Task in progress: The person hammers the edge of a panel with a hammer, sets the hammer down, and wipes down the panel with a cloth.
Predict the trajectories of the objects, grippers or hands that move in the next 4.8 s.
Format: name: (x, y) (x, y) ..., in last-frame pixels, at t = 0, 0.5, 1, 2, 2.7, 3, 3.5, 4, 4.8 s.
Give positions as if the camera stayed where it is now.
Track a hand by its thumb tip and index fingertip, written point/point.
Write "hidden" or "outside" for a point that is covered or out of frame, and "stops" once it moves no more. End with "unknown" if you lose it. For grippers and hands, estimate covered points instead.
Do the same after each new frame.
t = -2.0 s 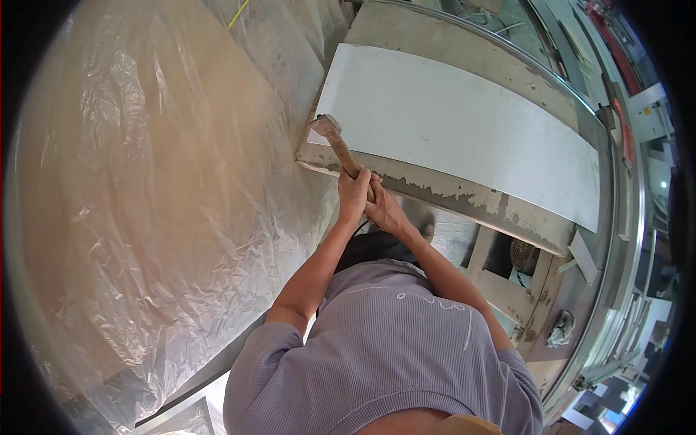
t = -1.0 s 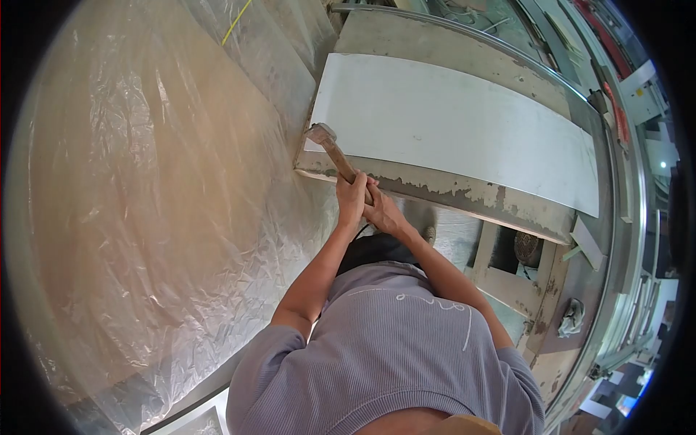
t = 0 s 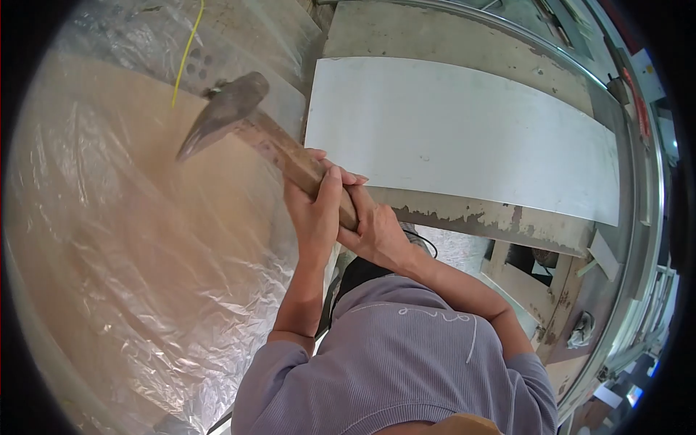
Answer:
wooden-handled hammer: (277, 148) (338, 124) (344, 132) (344, 132) (350, 116) (373, 82) (415, 133) (417, 135) (443, 128)
left hand: (335, 167)/(325, 154) (359, 137)/(359, 141) (368, 143)/(366, 146) (366, 147)/(362, 143) (374, 136)/(369, 138) (412, 112)/(401, 98) (429, 159)/(423, 157) (432, 157)/(426, 157) (457, 154)/(452, 158)
right hand: (332, 227)/(343, 181) (353, 184)/(359, 176) (361, 186)/(370, 180) (362, 188)/(369, 183) (364, 184)/(370, 173) (377, 165)/(391, 143) (401, 189)/(408, 196) (407, 192)/(409, 196) (443, 198)/(441, 196)

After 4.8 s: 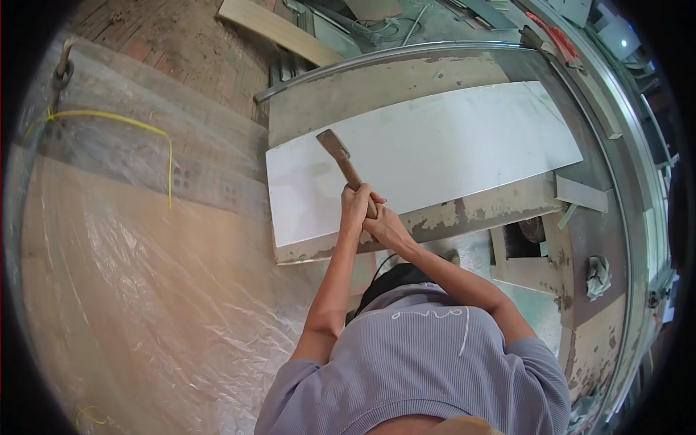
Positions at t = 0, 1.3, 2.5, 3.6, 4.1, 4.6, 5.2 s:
wooden-handled hammer: (348, 170) (420, 167) (422, 166) (478, 144) stops
left hand: (367, 183)/(370, 188) (439, 179)/(434, 179) (439, 178)/(436, 180) (490, 161)/(487, 169) (490, 158)/(489, 169) (489, 159)/(487, 167) (489, 162)/(483, 163)
right hand: (363, 219)/(370, 219) (440, 213)/(439, 214) (442, 212)/(442, 214) (485, 187)/(481, 188) stops

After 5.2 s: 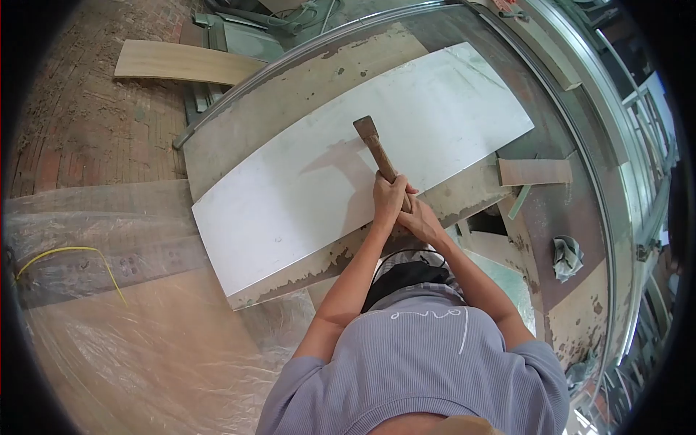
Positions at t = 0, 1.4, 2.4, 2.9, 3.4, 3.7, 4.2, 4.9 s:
wooden-handled hammer: (380, 157) (453, 120) stops
left hand: (402, 175)/(398, 174) (468, 143)/(460, 140) stops
right hand: (394, 212)/(398, 206) (457, 168)/(456, 167) (459, 173)/(457, 169) stops

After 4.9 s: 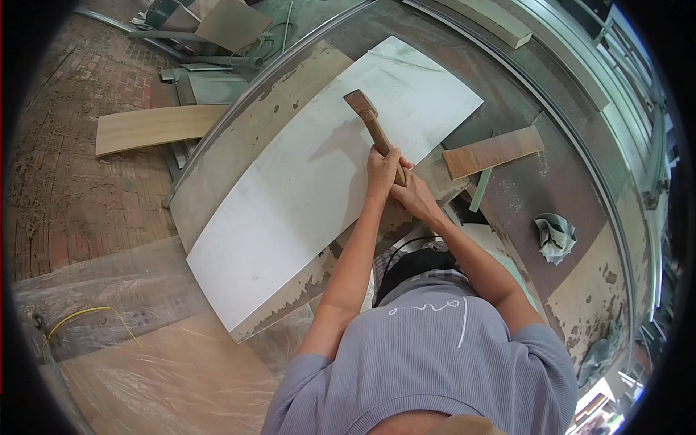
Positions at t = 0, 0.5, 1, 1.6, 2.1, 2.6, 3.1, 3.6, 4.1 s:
wooden-handled hammer: (375, 130) (376, 131) (419, 53) (439, 77) (438, 78) (437, 79) (440, 78) (466, 103) (460, 111)
left hand: (395, 143)/(393, 148) (396, 145)/(395, 151) (445, 83)/(433, 79) (453, 101)/(446, 106) (451, 100)/(441, 105) (450, 101)/(439, 106) (452, 100)/(443, 103) (474, 130)/(461, 131) (469, 139)/(457, 137)
right hand: (388, 186)/(394, 176) (390, 186)/(395, 183) (420, 124)/(426, 123) (443, 128)/(442, 137) (440, 128)/(439, 132) (438, 127)/(439, 131) (445, 126)/(447, 135) (461, 155)/(463, 168) (452, 163)/(457, 165)

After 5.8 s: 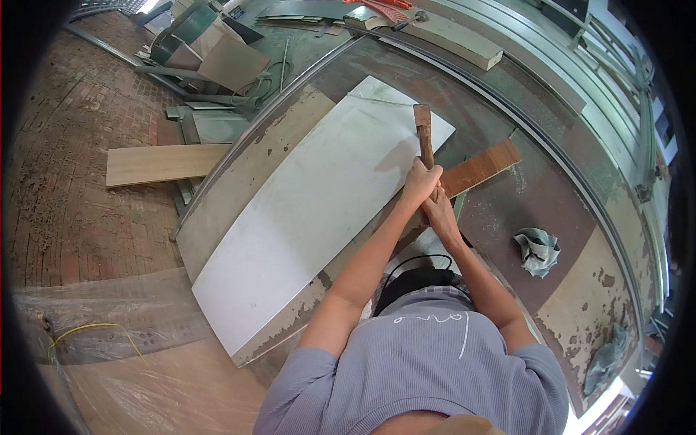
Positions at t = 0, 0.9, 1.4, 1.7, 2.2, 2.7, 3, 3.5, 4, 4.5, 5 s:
wooden-handled hammer: (425, 144) (425, 143) (397, 186) (365, 224) (369, 229) (372, 230) (371, 228) (325, 256) (294, 288) (303, 285) (307, 285)
left hand: (437, 167)/(428, 169) (436, 167)/(428, 167) (416, 208)/(406, 206) (387, 241)/(377, 238) (387, 248)/(375, 243) (388, 250)/(376, 243) (387, 249)/(374, 242) (348, 274)/(338, 268) (314, 301)/(311, 294) (327, 298)/(319, 291) (326, 300)/(316, 292)
right hand: (420, 192)/(428, 195) (420, 193)/(428, 192) (404, 246)/(415, 223) (377, 278)/(388, 250) (371, 281)/(384, 264) (374, 282)/(389, 266) (372, 280)/(385, 264) (336, 308)/(352, 281) (308, 332)/(316, 312) (314, 328)/(323, 324) (321, 325)/(333, 308)

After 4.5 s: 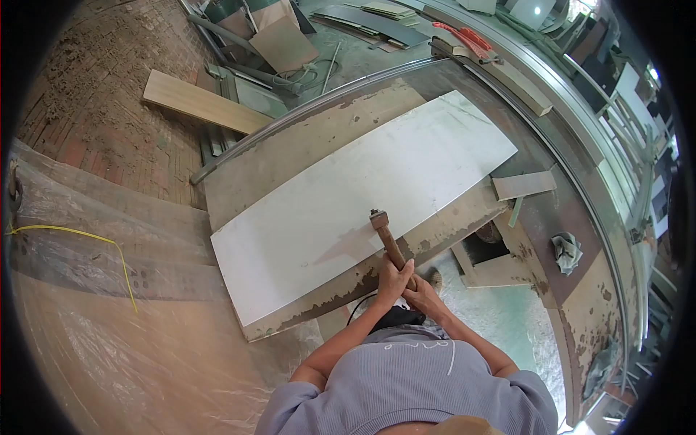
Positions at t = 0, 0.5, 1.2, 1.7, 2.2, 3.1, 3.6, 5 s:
wooden-handled hammer: (389, 244) (390, 246) (336, 247) (314, 269) (322, 272) (326, 271) (319, 274) (259, 315)
left hand: (410, 260)/(397, 255) (413, 261)/(396, 255) (361, 259)/(354, 258) (338, 275)/(334, 276) (348, 280)/(341, 278) (350, 278)/(341, 278) (339, 279)/(342, 279) unknown
right hand: (398, 288)/(403, 287) (399, 289)/(405, 277) (360, 298)/(364, 283) (342, 311)/(340, 296) (351, 314)/(352, 297) (359, 311)/(352, 283) (341, 314)/(344, 291) (296, 342)/(297, 328)

